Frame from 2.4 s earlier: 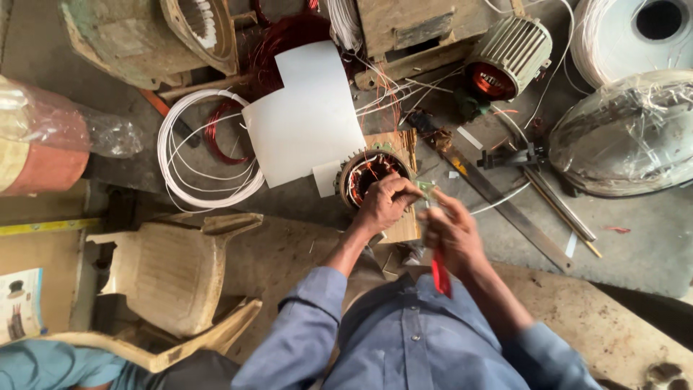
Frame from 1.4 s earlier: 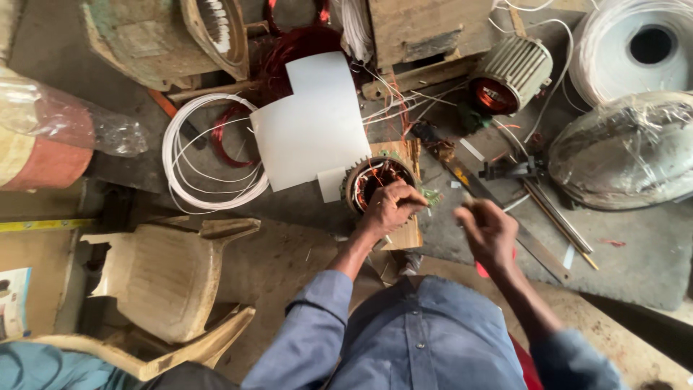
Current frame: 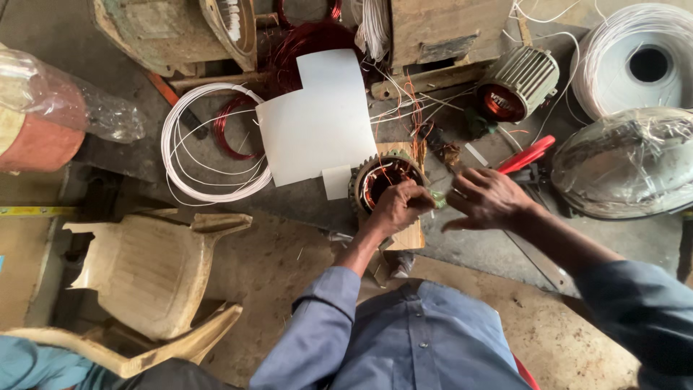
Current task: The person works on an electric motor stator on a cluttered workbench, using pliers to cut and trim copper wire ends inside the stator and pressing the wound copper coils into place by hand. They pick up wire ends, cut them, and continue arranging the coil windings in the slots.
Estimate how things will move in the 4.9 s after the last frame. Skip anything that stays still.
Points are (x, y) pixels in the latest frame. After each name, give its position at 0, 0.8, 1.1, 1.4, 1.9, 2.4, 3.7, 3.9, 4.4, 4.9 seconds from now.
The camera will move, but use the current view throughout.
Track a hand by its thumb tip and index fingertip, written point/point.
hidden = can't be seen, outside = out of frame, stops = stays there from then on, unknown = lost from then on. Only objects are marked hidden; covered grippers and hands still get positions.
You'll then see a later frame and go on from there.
red-handled scissors: (513, 164) (488, 261) (470, 258) (496, 236) (513, 225) (511, 228) (472, 248) (493, 254) (481, 264) (444, 282)
right hand: (444, 224)/(456, 200) (472, 205)/(467, 213) (445, 207)/(449, 206) (432, 208)/(442, 207) (438, 207)/(447, 205) (441, 195)/(450, 198) (433, 206)/(439, 215) (472, 209)/(467, 209) (449, 223)/(443, 209) (453, 228)/(452, 216)

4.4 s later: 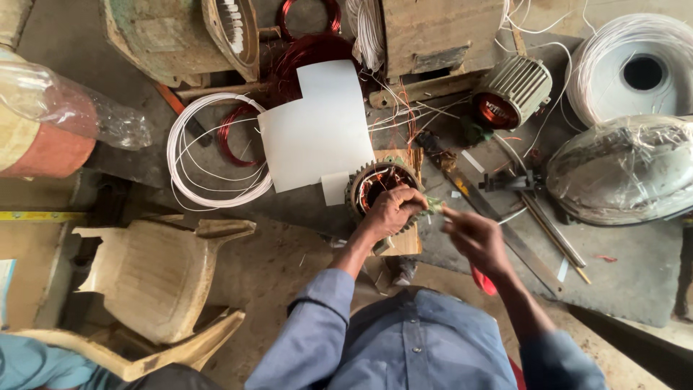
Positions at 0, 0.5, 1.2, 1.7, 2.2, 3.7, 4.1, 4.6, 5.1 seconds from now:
red-handled scissors: (481, 271) (444, 288) (465, 257) (502, 189) (527, 186) (500, 228) (528, 198) (497, 248) (446, 272)
left hand: (422, 210)/(425, 205) (420, 212)/(419, 210) (414, 209)/(415, 205) (414, 210)/(419, 206) (417, 213)/(420, 208) (411, 218)/(414, 213) (412, 217)/(414, 212) (393, 195)/(395, 193) (399, 206)/(398, 202)
right hand: (448, 230)/(442, 216) (452, 235)/(451, 222) (412, 223)/(428, 221) (429, 223)/(439, 213) (451, 236)/(462, 227) (431, 235)/(439, 224) (451, 246)/(456, 240) (437, 248)/(429, 240) (410, 214)/(405, 197)

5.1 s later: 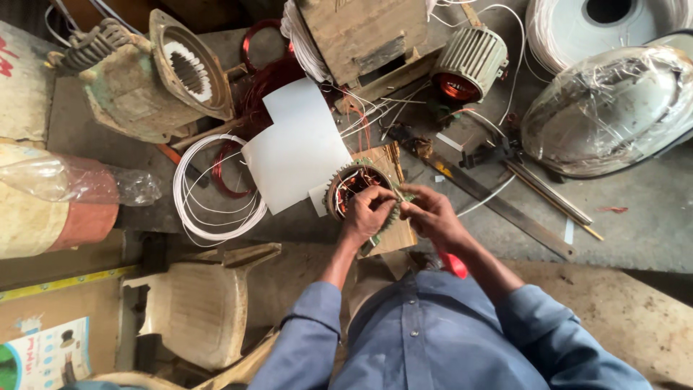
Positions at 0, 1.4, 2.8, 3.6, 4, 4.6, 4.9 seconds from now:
red-handled scissors: (448, 258) (442, 275) (481, 207) stops
left hand: (393, 201)/(392, 197) (421, 213)/(422, 209) (411, 203)/(414, 200) (414, 210)/(418, 208) (412, 214)/(412, 209) stops
right hand: (404, 207)/(399, 191) (437, 221)/(435, 225) (408, 240)/(409, 235) (426, 211)/(433, 211) (432, 210)/(436, 207) (427, 213)/(434, 219) (439, 221)/(442, 208)

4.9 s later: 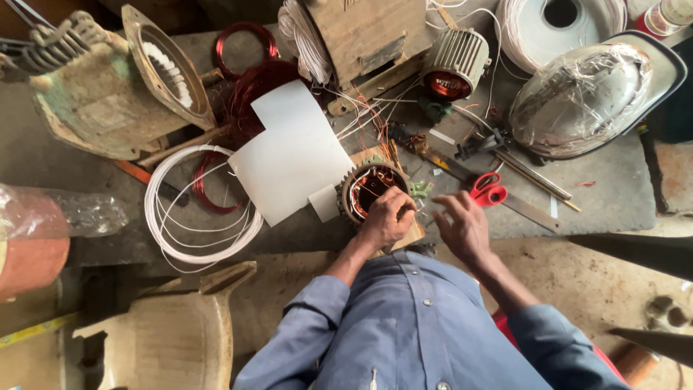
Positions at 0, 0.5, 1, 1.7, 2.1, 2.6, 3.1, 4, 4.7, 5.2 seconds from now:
left hand: (411, 211)/(411, 208) (411, 213)/(411, 208) (412, 214)/(411, 208) (399, 213)/(400, 208) (391, 214)/(392, 208) (391, 212)/(391, 206) (394, 212)/(394, 206) (411, 213)/(410, 209) (410, 213)/(409, 210) (377, 211)/(377, 206)
right hand: (434, 213)/(436, 201) (416, 210)/(419, 218) (416, 211)/(419, 213) (419, 209)/(423, 210) (395, 218)/(396, 215) (402, 221)/(401, 212) (411, 220)/(407, 209) (420, 215)/(423, 217) (426, 220)/(429, 213) (383, 209)/(382, 206)

